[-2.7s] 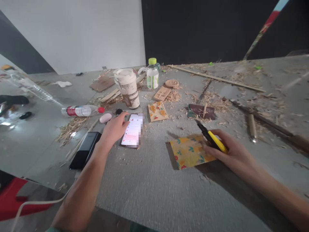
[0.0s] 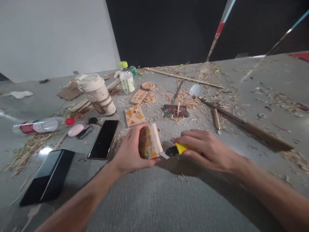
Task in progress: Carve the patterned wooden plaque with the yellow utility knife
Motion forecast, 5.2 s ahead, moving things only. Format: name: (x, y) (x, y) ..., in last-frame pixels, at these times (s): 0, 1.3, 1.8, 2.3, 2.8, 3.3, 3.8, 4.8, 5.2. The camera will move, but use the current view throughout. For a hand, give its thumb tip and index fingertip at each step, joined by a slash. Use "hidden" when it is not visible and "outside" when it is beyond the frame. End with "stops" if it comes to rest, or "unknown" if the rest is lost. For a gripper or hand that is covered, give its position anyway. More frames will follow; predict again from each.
floral patterned wooden plaque: (150, 142) (150, 144) (154, 152) (152, 148) (155, 157) (153, 150) (161, 163) (155, 152) (155, 153)
yellow utility knife: (179, 149) (187, 143) (185, 155) (184, 151) (188, 162) (183, 156) (185, 142) (181, 147) (182, 154)
left hand: (156, 157)/(147, 126) (156, 158)/(146, 130) (161, 169)/(154, 136) (160, 165)/(149, 135) (161, 175)/(154, 140) (162, 167)/(151, 138) (167, 181)/(160, 146) (163, 169)/(153, 141) (163, 170)/(153, 142)
right hand: (182, 154)/(176, 149) (191, 134)/(195, 147) (186, 143)/(191, 154) (186, 140)/(192, 153) (191, 149)/(195, 158) (185, 144)/(192, 155) (192, 132)/(195, 146) (184, 136)/(191, 149) (183, 141)/(192, 153)

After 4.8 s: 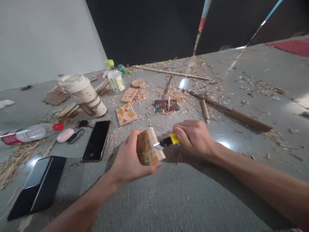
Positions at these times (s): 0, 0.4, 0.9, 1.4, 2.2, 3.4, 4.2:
floral patterned wooden plaque: (149, 148) (149, 149) (155, 156) (154, 157) (150, 155) (144, 146) (168, 183)
yellow utility knife: (172, 139) (174, 145) (174, 133) (175, 133) (178, 112) (173, 144) (184, 109)
left hand: (157, 162)/(145, 137) (157, 163)/(145, 137) (162, 172)/(151, 141) (160, 173)/(151, 140) (153, 171)/(146, 136) (152, 160)/(142, 130) (162, 197)/(165, 155)
right hand: (174, 128)/(182, 140) (173, 133)/(183, 144) (178, 122)/(183, 135) (180, 121)/(185, 135) (179, 116)/(179, 110) (178, 149)/(172, 143) (185, 113)/(184, 113)

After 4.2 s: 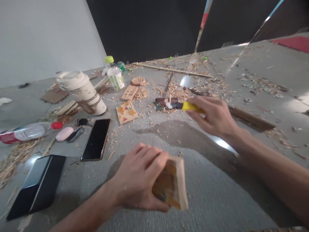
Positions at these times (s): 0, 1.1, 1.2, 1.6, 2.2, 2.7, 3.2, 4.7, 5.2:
floral patterned wooden plaque: (170, 182) (146, 146) (154, 156) (148, 143) (144, 141) (150, 146) (152, 149) (135, 139) (135, 138)
yellow utility knife: (186, 106) (177, 145) (176, 132) (177, 132) (176, 141) (178, 126) (175, 137) (178, 117) (176, 119)
left hand: (164, 196)/(166, 153) (155, 161)/(143, 131) (158, 168)/(151, 135) (155, 157)/(143, 130) (153, 154)/(140, 127) (157, 161)/(145, 132) (161, 165)/(149, 133) (130, 131)/(132, 122) (137, 141)/(139, 124)
right hand: (187, 111)/(186, 111) (184, 151)/(176, 142) (182, 142)/(177, 136) (180, 137)/(176, 132) (182, 147)/(175, 141) (181, 133)/(176, 127) (178, 145)/(173, 138) (176, 120)/(176, 122) (176, 122)/(176, 124)

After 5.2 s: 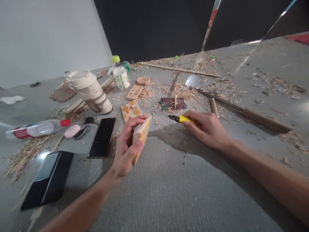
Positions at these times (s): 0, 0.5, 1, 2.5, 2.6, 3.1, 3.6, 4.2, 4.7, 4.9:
floral patterned wooden plaque: (141, 137) (148, 140) (150, 145) (146, 138) (148, 139) (147, 137) (144, 151) (148, 134) (144, 138) (142, 142)
yellow utility knife: (183, 119) (183, 120) (179, 131) (171, 137) (170, 137) (168, 139) (176, 135) (169, 142) (169, 144) (167, 144)
left hand: (144, 141)/(146, 124) (157, 155)/(152, 124) (157, 162)/(150, 124) (162, 156)/(154, 121) (142, 139)/(154, 119) (163, 138)/(154, 137) (161, 150)/(155, 145) (154, 140)/(145, 147) (167, 148)/(160, 136) (166, 141)/(162, 139)
right hand: (182, 123)/(183, 125) (183, 124)/(183, 126) (179, 135)/(177, 133) (170, 145)/(178, 148) (170, 145)/(178, 148) (172, 148)/(177, 151) (181, 143)/(185, 148) (173, 152)/(176, 155) (173, 153)/(176, 157) (173, 152)/(174, 154)

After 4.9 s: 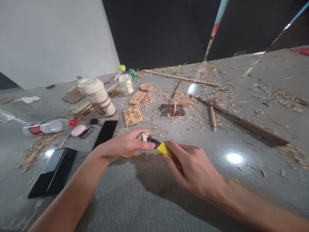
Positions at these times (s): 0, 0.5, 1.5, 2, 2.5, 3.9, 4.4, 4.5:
floral patterned wooden plaque: (138, 143) (138, 145) (139, 144) (139, 145) (140, 145) (140, 151) (135, 144) (136, 142)
yellow utility knife: (161, 148) (162, 150) (165, 141) (163, 148) (169, 138) (187, 112) (176, 125) (176, 126)
left hand: (159, 144)/(157, 142) (161, 152)/(152, 144) (159, 143)/(151, 145) (161, 148)/(153, 144) (159, 142)/(151, 145) (158, 135)/(145, 145) (137, 119)/(138, 139) (135, 120)/(137, 138)
right hand: (166, 155)/(167, 158) (166, 158)/(166, 160) (169, 150)/(173, 155) (165, 155)/(168, 161) (171, 146)/(176, 150) (194, 109)/(194, 122) (178, 122)/(184, 133) (178, 122)/(184, 134)

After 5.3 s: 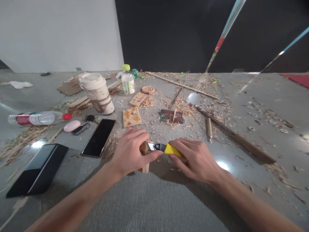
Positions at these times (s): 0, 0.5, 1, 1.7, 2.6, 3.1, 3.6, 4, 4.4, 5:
floral patterned wooden plaque: (145, 155) (146, 157) (147, 155) (143, 151) (132, 147) (139, 153) (136, 154) (134, 154) (128, 146) (127, 144)
yellow utility knife: (168, 149) (168, 150) (168, 148) (179, 140) (172, 141) (164, 156) (165, 158) (187, 133) (175, 141) (173, 143)
left hand: (163, 151)/(143, 149) (163, 150)/(144, 150) (163, 146)/(144, 149) (155, 143)/(139, 146) (132, 121)/(134, 141) (137, 126)/(142, 150) unknown
right hand: (171, 155)/(172, 153) (170, 155)/(171, 153) (171, 152)/(171, 147) (180, 146)/(180, 143) (171, 146)/(174, 150) (167, 162)/(163, 159) (169, 158)/(168, 162) (194, 129)/(192, 141) (177, 139)/(184, 151) (174, 141)/(182, 153)

